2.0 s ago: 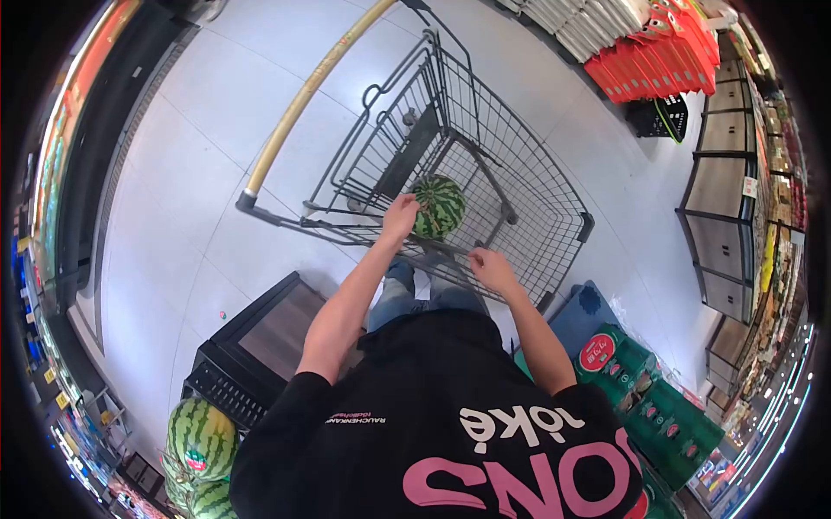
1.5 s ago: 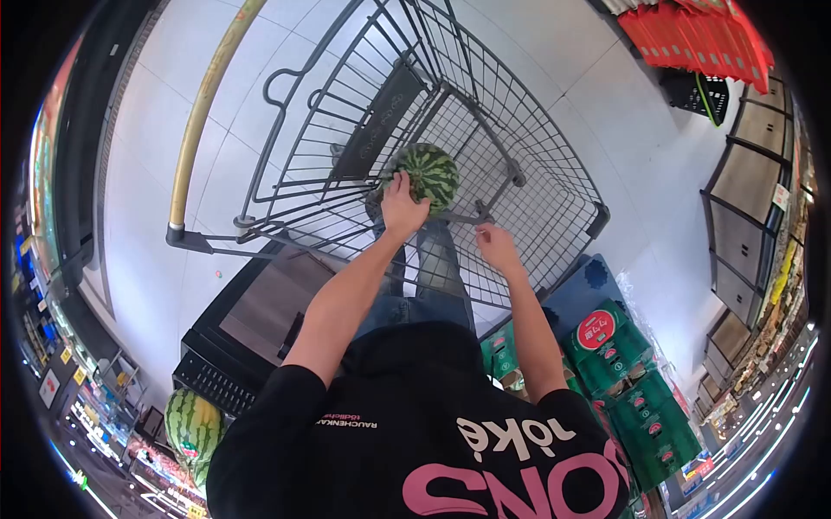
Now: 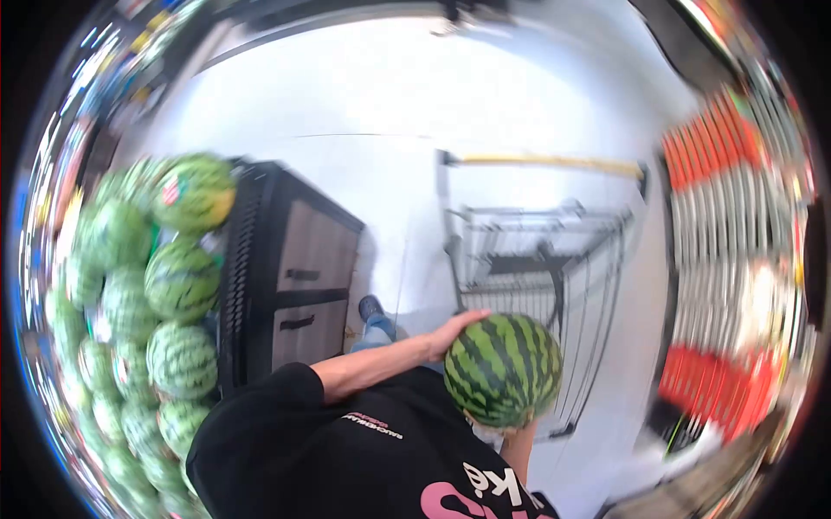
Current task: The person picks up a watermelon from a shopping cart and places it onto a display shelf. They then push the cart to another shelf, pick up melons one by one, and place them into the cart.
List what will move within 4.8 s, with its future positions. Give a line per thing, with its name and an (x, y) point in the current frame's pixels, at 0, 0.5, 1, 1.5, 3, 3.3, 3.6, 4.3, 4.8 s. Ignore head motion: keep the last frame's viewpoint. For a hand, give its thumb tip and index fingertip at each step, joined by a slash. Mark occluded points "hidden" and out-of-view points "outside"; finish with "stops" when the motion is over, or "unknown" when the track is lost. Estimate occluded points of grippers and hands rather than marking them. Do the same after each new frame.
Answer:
striped green watermelon: (503, 370) (246, 320) (67, 292) (65, 275) (100, 284) (87, 306) (91, 304) (78, 313) (79, 303)
left hand: (487, 308)/(499, 330) (148, 326)/(169, 320) (61, 318)/(58, 298) (63, 302)/(68, 277) (95, 321)/(107, 311) (61, 297)/(57, 301) (73, 292)/(66, 298) (66, 300)/(59, 298) (61, 309)/(52, 304)
right hand: (546, 384)/(527, 369) (328, 263)/(322, 264) (58, 235)/(72, 252) (55, 244)/(61, 261) (83, 254)/(87, 267) (80, 260)/(82, 271) (77, 267)/(85, 270) (82, 256)/(85, 258) (197, 202)/(200, 203)

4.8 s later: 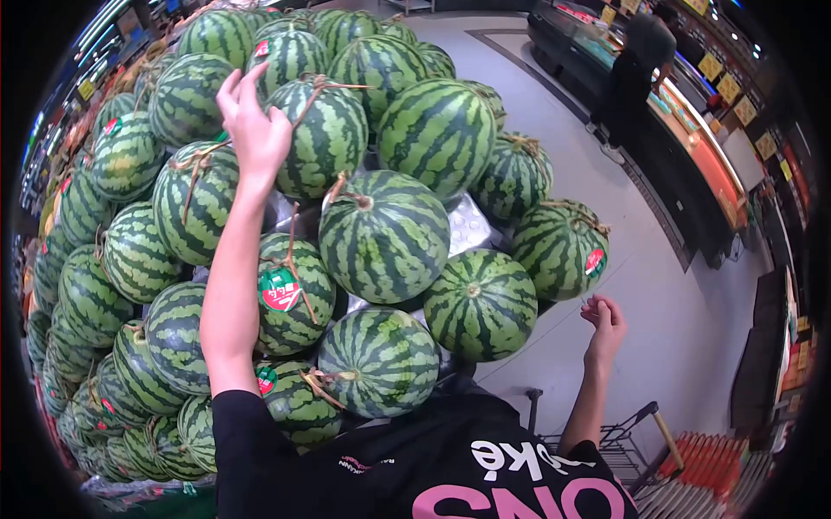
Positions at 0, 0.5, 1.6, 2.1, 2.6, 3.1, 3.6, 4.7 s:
wire shopping cart with yellow handle: (608, 461) (608, 461) (602, 499) (614, 489) (611, 503) (604, 510) (635, 485) (695, 352)
left hand: (263, 93)/(257, 62) (456, 55)/(453, 10) (657, 421)/(654, 412) (659, 416)/(658, 416) (675, 452)/(677, 460) (670, 455)/(669, 450) (683, 422)/(683, 416) (687, 385)/(682, 376)
right hand: (602, 299)/(593, 294) (614, 371)/(607, 366) (653, 434)/(651, 431) (657, 422)/(655, 424) (654, 425)/(653, 431) (656, 427)/(654, 431) (659, 413)/(660, 414) (673, 432)/(678, 429)

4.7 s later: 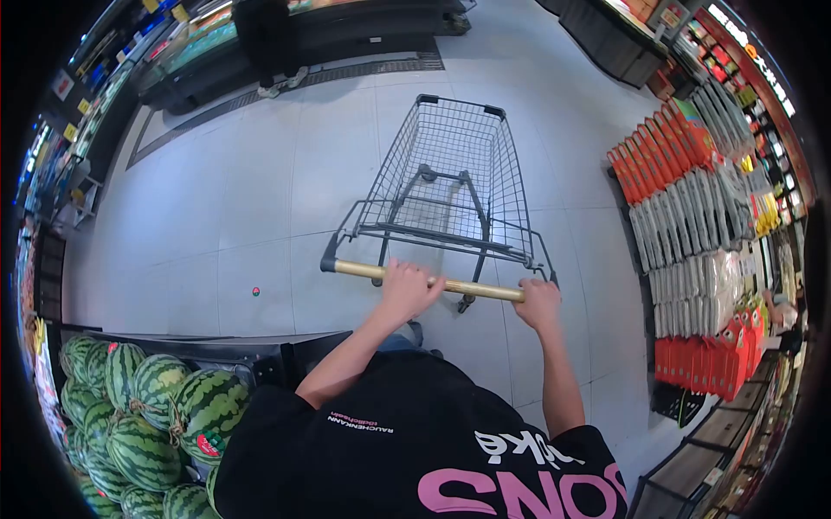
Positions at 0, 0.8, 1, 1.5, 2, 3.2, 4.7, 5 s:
wire shopping cart with yellow handle: (451, 188) (324, 155) (303, 149) (289, 120) (261, 122) (182, 156) (136, 187) (130, 195)
left hand: (438, 283)/(422, 284) (414, 217)/(405, 223) (394, 188)/(383, 200) (369, 147)/(370, 172) (333, 143)/(342, 162) (209, 169)/(212, 179) (143, 203)/(145, 210) (137, 206)/(139, 213)
right hand: (516, 303)/(522, 287) (465, 126)/(460, 119) (433, 105)/(428, 98) (401, 68)/(399, 70) (362, 68)/(360, 69) (250, 97)/(249, 96) (175, 142)/(175, 144) (165, 149)/(164, 151)

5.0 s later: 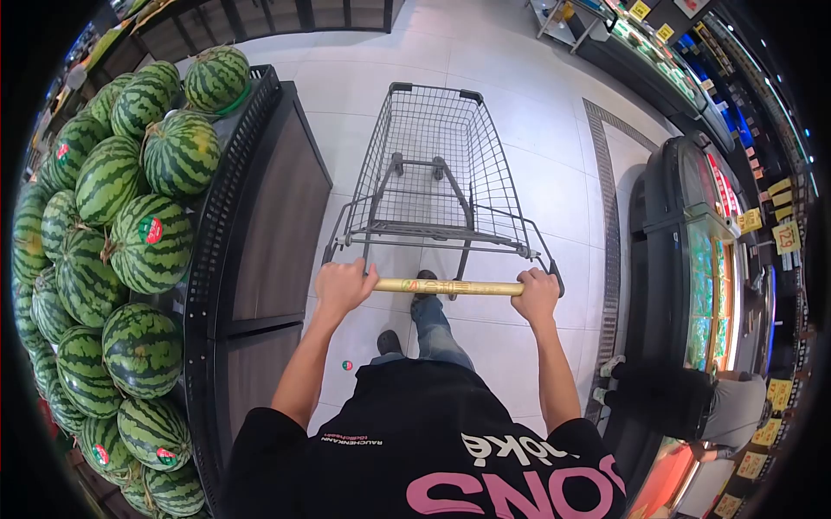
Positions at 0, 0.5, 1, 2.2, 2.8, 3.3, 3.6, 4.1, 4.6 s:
wire shopping cart with yellow handle: (431, 175) (448, 106) (461, 70) (471, 30) (456, 16) (403, 8) (377, 2) outside outside
left hand: (373, 268)/(358, 277) (408, 188)/(395, 201) (458, 144)/(449, 173) (530, 73)/(525, 86) (503, 53)/(503, 67) (451, 30)/(452, 46) (419, 16)/(421, 30) (378, 7)/(379, 17) (339, 6)/(338, 15)
right hand: (522, 290)/(521, 283) (539, 194)/(540, 188) (546, 134)/(547, 130) (541, 57)/(541, 54) (524, 39)/(524, 34) (483, 19)/(482, 18) (455, 8)/(454, 7) outside outside

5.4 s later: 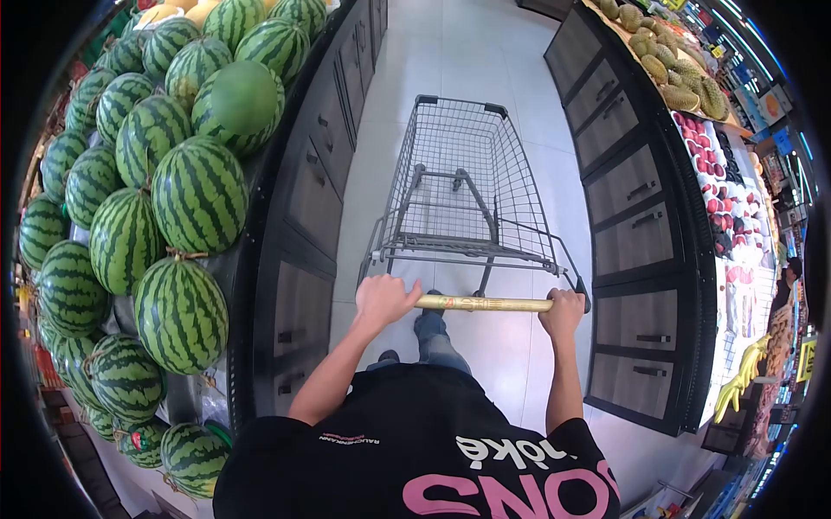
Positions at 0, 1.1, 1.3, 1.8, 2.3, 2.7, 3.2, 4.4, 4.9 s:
wire shopping cart with yellow handle: (457, 188) (490, 61) (488, 49) (498, 30) (508, 18) (495, 20) outside stops
left hand: (419, 284)/(394, 298) (476, 109)/(457, 124) (477, 90)/(458, 104) (492, 62)/(474, 71) (510, 49)/(494, 53) (484, 29)/(485, 25) (366, 0)/outside outside/(307, 5) outside/(307, 8)
right hand: (550, 303)/(550, 303) (570, 143)/(569, 142) (567, 126)/(566, 126) (567, 94)/(567, 93) (574, 74)/(572, 72) (582, 79)/(582, 74) outside outside outside

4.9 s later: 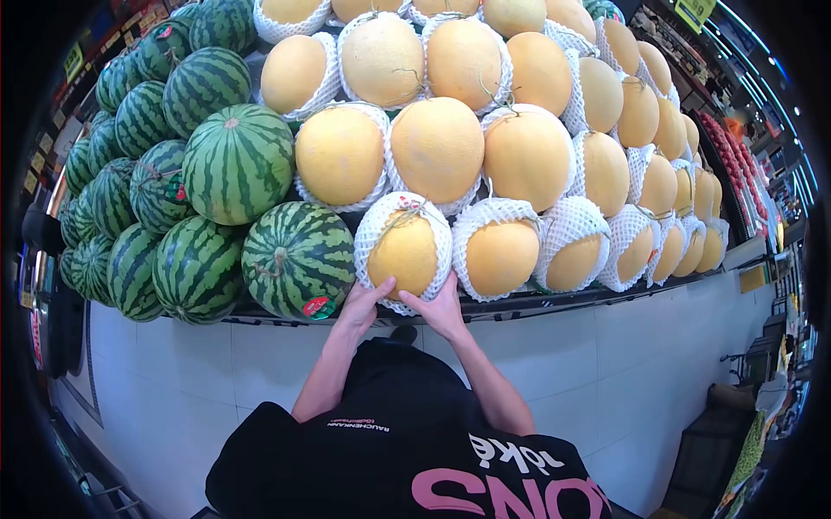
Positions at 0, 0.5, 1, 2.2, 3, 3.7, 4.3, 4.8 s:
yellow melon in white foam net: (403, 252) (409, 253) (416, 253) (510, 384) (506, 507) (446, 510) (441, 487) (436, 482)
left hand: (392, 279)/(383, 259) (393, 294)/(378, 261) (397, 302)/(371, 243) (469, 383)/(504, 335) (548, 499)/(535, 502) (473, 516)/(457, 513) (464, 488)/(450, 488) (463, 476)/(462, 472)
right hand: (404, 292)/(444, 255) (412, 304)/(444, 267) (418, 312)/(449, 265) (548, 393)/(538, 372) outside outside (439, 504)/(441, 494) (442, 501)/(433, 495)

